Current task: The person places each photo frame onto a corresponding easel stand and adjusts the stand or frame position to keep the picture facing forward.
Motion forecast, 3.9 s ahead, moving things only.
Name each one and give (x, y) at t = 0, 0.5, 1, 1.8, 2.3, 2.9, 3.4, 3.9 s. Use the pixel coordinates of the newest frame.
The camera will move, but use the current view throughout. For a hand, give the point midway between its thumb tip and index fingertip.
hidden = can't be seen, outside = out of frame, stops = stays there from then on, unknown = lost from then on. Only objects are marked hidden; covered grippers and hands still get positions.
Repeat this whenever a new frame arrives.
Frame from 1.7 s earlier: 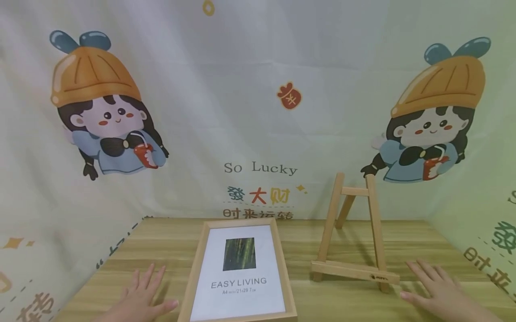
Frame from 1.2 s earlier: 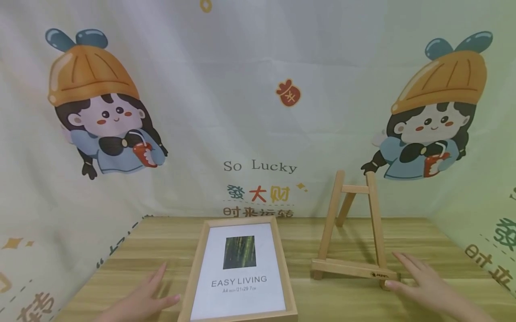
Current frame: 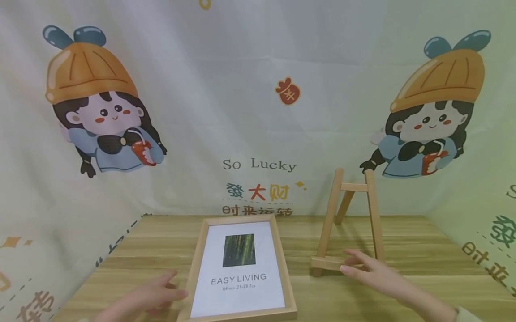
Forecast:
left hand: (182, 272) (185, 276) (187, 278) (191, 278) (194, 280) (191, 282) (192, 286) (191, 287)
right hand: (332, 253) (314, 253) (303, 255) (290, 261) (280, 264) (273, 269) (275, 276) (275, 278)

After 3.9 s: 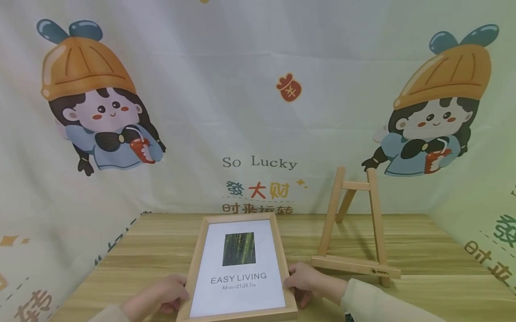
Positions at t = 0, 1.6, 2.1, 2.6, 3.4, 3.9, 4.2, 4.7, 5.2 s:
wooden photo frame: (239, 265) (238, 263) (239, 260) (240, 256) (242, 247) (243, 242) (245, 236) (246, 227) (249, 218)
right hand: (275, 278) (283, 273) (284, 272) (286, 269) (288, 265) (289, 261) (291, 258) (293, 253) (295, 247)

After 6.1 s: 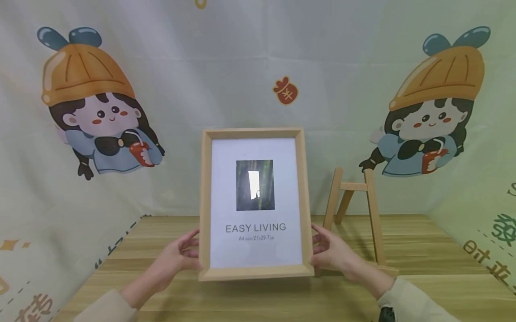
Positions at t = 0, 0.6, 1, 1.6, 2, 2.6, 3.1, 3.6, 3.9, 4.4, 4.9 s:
wooden photo frame: (256, 203) (264, 195) (272, 190) (286, 186) (295, 185) (308, 185) (319, 187) (327, 189) (332, 189) (340, 191) (346, 192)
left hand: (200, 239) (208, 232) (216, 227) (230, 221) (238, 220) (250, 220) (260, 221) (269, 222) (272, 222) (279, 223) (284, 223)
right hand: (301, 236) (308, 229) (314, 225) (327, 223) (335, 223) (347, 224) (356, 225) (366, 228) (370, 229) (378, 231) (383, 232)

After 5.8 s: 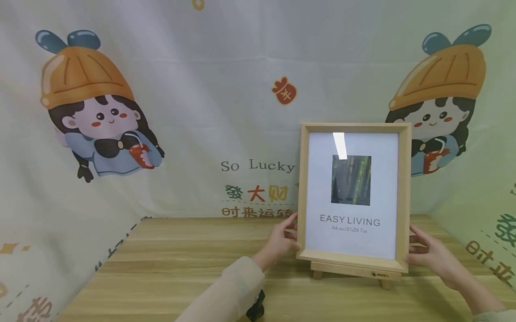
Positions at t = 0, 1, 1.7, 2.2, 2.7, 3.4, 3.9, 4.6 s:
wooden photo frame: (352, 194) (351, 194) (351, 195) (351, 195) (351, 195) (351, 195) (349, 194) (340, 193)
wooden easel stand: (352, 271) (352, 271) (352, 271) (352, 271) (351, 271) (351, 271) (348, 269) (341, 268)
left hand: (289, 225) (291, 227) (294, 234) (295, 241) (296, 240) (297, 241) (295, 242) (288, 241)
right hand: (389, 235) (388, 239) (388, 248) (385, 252) (383, 252) (382, 252) (379, 251) (372, 249)

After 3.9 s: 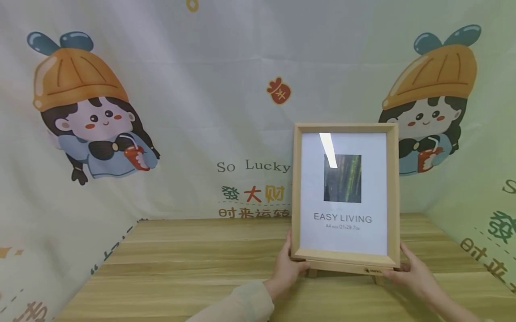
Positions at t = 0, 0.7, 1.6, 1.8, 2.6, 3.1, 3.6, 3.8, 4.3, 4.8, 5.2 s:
wooden photo frame: (344, 193) (336, 192) (319, 192) (317, 192) (301, 191) (291, 191) (285, 191) (282, 191) (278, 192) (275, 193) (274, 193)
wooden easel stand: (344, 268) (337, 267) (322, 265) (320, 265) (304, 264) (295, 264) (290, 264) (287, 264) (282, 265) (279, 266) (278, 266)
left hand: (291, 242) (284, 241) (270, 242) (267, 241) (252, 243) (245, 244) (239, 245) (236, 245) (233, 245) (230, 247) (228, 247)
right hand: (375, 249) (368, 247) (352, 245) (349, 245) (333, 243) (325, 243) (319, 242) (317, 243) (313, 243) stops

